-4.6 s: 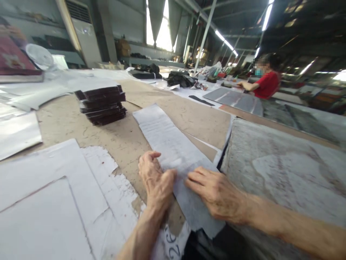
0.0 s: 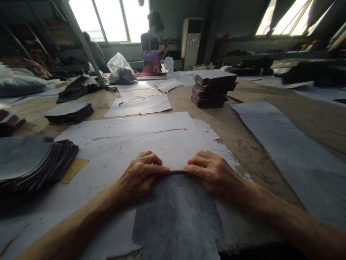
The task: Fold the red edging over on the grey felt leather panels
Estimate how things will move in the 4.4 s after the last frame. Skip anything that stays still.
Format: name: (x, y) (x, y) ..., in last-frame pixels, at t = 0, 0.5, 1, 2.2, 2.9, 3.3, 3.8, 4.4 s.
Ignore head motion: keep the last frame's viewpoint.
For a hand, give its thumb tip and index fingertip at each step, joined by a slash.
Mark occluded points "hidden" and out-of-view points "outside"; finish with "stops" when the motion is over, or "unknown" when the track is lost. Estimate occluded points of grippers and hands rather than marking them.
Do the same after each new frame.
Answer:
grey felt panel with red edging: (177, 215) (176, 214) (176, 214) (181, 214) (180, 215) (183, 212) (193, 202) (193, 200)
left hand: (161, 170)/(173, 172) (160, 176)/(173, 176) (149, 162)/(154, 151) (179, 184)/(202, 174) (184, 187)/(205, 178) (153, 171)/(169, 164) (151, 169)/(164, 166) (155, 165)/(166, 163)
right hand: (191, 170)/(183, 172) (190, 177)/(182, 174) (190, 179)/(186, 180) (217, 182)/(204, 176) (215, 183)/(201, 176) (220, 177)/(204, 174) (222, 166)/(209, 167) unknown

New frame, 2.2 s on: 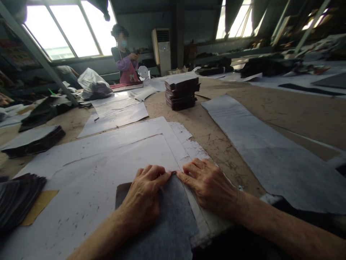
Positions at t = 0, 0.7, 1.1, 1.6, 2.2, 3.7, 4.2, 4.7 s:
grey felt panel with red edging: (158, 220) (157, 222) (157, 218) (169, 205) (168, 202) (157, 201) (158, 201) (160, 203)
left hand: (155, 190)/(175, 174) (160, 192)/(178, 178) (125, 185)/(141, 174) (124, 183)/(137, 176) (130, 177)/(141, 173) (123, 204)/(134, 200) (121, 204)/(134, 196) (123, 199)/(132, 198)
right hand: (189, 179)/(179, 176) (186, 180)/(175, 177) (191, 173)/(177, 174) (192, 163)/(182, 166) unknown

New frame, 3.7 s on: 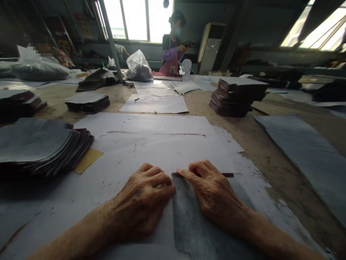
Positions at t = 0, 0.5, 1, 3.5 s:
grey felt panel with red edging: (210, 215) (210, 214) (213, 219) (189, 195)
left hand: (169, 199)/(180, 200) (165, 197)/(179, 195) (168, 193)/(176, 195) (162, 157)/(162, 161)
right hand: (195, 180)/(178, 171) (194, 181)/(175, 173) (194, 182)/(173, 177) (213, 164)/(216, 174)

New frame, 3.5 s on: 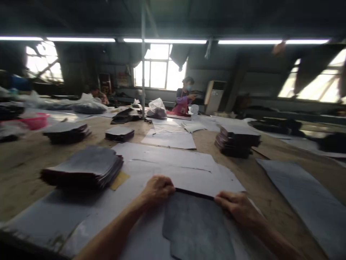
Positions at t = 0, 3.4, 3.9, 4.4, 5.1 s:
grey felt panel with red edging: (197, 225) (179, 180) (182, 177) stops
grey felt panel with red edging: hidden hidden (249, 258) outside outside
left hand: (175, 186)/(175, 190) (201, 221)/(194, 193) (186, 192)/(185, 180) (193, 222)/(199, 213) (192, 216)/(204, 224)

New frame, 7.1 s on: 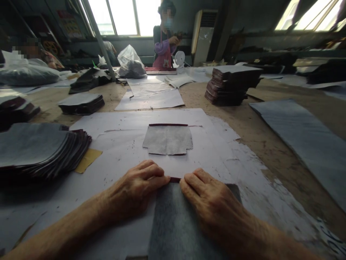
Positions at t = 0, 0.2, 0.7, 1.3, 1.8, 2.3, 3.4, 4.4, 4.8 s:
grey felt panel with red edging: (194, 227) (191, 226) (188, 222) (193, 237) (216, 244) (214, 233) (213, 234) (201, 212) (177, 175)
left hand: (157, 182)/(175, 182) (155, 180)/(173, 178) (153, 204)/(170, 191) (151, 202)/(173, 195) (197, 195)/(211, 187) (222, 189)/(241, 192) (204, 176)/(219, 169) (190, 188)/(195, 194) (162, 137)/(161, 144)
right hand: (192, 193)/(180, 192) (187, 190)/(171, 182) (186, 191)/(165, 175) (187, 197)/(166, 181) (280, 223)/(253, 203) (262, 215)/(237, 195) (264, 213)/(237, 193) (224, 186)/(224, 193) (198, 140)/(196, 142)

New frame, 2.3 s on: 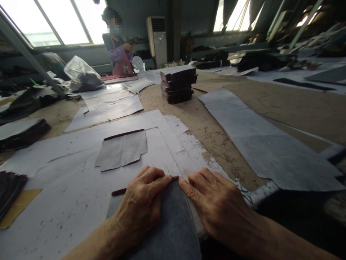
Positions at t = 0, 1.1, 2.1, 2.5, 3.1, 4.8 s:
grey felt panel with red edging: (154, 227) (151, 230) (148, 212) (123, 185) (129, 150) (123, 176)
left hand: (163, 183)/(178, 179) (145, 177)/(157, 166) (136, 192)/(141, 197) (100, 152)/(106, 158) (115, 132)/(114, 131) (127, 173)/(133, 156)
right hand: (194, 193)/(178, 183) (196, 190)/(178, 181) (168, 178)/(168, 185) (139, 143)/(140, 146) (135, 128)/(138, 126) (139, 144)/(143, 140)

